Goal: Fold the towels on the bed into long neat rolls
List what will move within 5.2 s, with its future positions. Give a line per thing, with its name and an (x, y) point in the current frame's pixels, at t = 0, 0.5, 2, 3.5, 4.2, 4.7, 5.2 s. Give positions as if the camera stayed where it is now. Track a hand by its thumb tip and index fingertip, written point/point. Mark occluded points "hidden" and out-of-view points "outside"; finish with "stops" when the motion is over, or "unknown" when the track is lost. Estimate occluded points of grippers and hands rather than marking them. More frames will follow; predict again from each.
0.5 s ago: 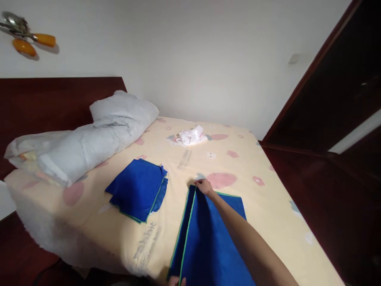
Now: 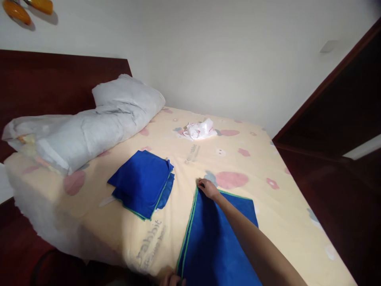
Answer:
blue towel with green trim: (219, 242) (228, 253) outside (259, 265) (255, 261) (263, 269) outside
right hand: (199, 186)/(198, 187) (219, 177)/(219, 179) unknown

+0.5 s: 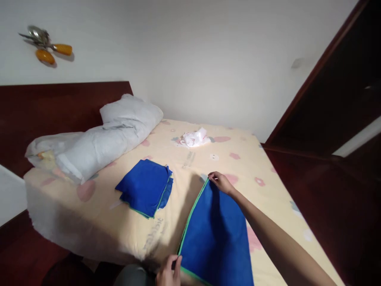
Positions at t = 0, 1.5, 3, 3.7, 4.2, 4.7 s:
blue towel with green trim: (218, 237) outside (245, 247) (243, 246) (248, 249) (255, 264)
left hand: (178, 256)/(183, 259) (203, 212)/(193, 201) (198, 254)/(195, 252) (197, 268)/(200, 254) (200, 259)/(197, 251) (201, 272)/(199, 264)
right hand: (209, 177)/(210, 179) outside outside unknown

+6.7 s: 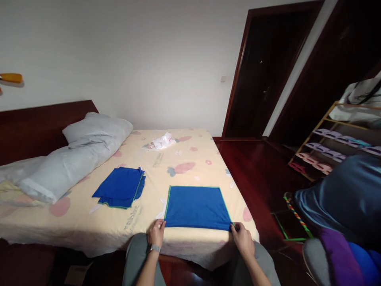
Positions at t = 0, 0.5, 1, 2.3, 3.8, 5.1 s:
blue towel with green trim: (196, 207) (196, 207) (197, 206) (196, 207) (199, 214) (199, 211)
left hand: (164, 222)/(164, 222) (163, 221)/(162, 220) (164, 221)/(164, 222) (172, 231)/(175, 220) (162, 233)/(169, 228) (165, 222)/(165, 221)
right hand: (233, 224)/(234, 226) (231, 223)/(233, 224) (232, 223)/(233, 223) (231, 237)/(226, 223) (239, 240)/(232, 231) (237, 226)/(235, 224)

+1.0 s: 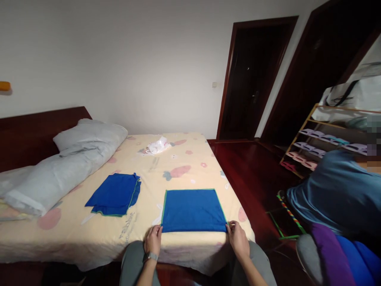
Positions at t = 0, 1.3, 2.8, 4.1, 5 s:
blue towel with green trim: (193, 210) (192, 210) (195, 217) (195, 214) (195, 214)
left hand: (160, 227)/(161, 228) (168, 237)/(172, 225) (159, 240)/(165, 234) (161, 228)/(162, 227) (160, 226)/(164, 220)
right hand: (228, 224)/(228, 224) (228, 238)/(222, 224) (235, 240)/(228, 233) (233, 227)/(231, 225) unknown

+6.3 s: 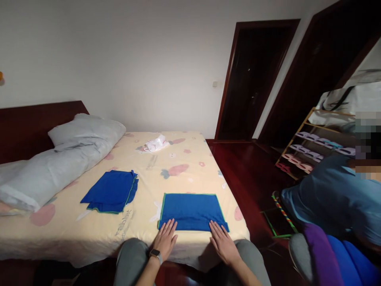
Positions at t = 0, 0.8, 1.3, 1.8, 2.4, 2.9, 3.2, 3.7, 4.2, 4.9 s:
blue towel with green trim: (192, 211) (192, 212) (193, 220) (193, 215) stops
left hand: (176, 234)/(178, 221) (154, 233)/(166, 221) (159, 242)/(167, 230) (160, 227)/(161, 223) (159, 225)/(160, 223) (160, 225)/(161, 224) (187, 242)/(190, 226) (172, 236)/(177, 223) (161, 230)/(167, 221) (163, 222)/(161, 219)
right hand: (210, 236)/(207, 223) (230, 234)/(220, 221) (233, 242)/(223, 229) (229, 227)/(226, 225) (230, 227)/(228, 223) (230, 226)/(230, 224) (209, 238)/(204, 225) (215, 238)/(210, 224) (231, 234)/(221, 223) (229, 223)/(227, 222)

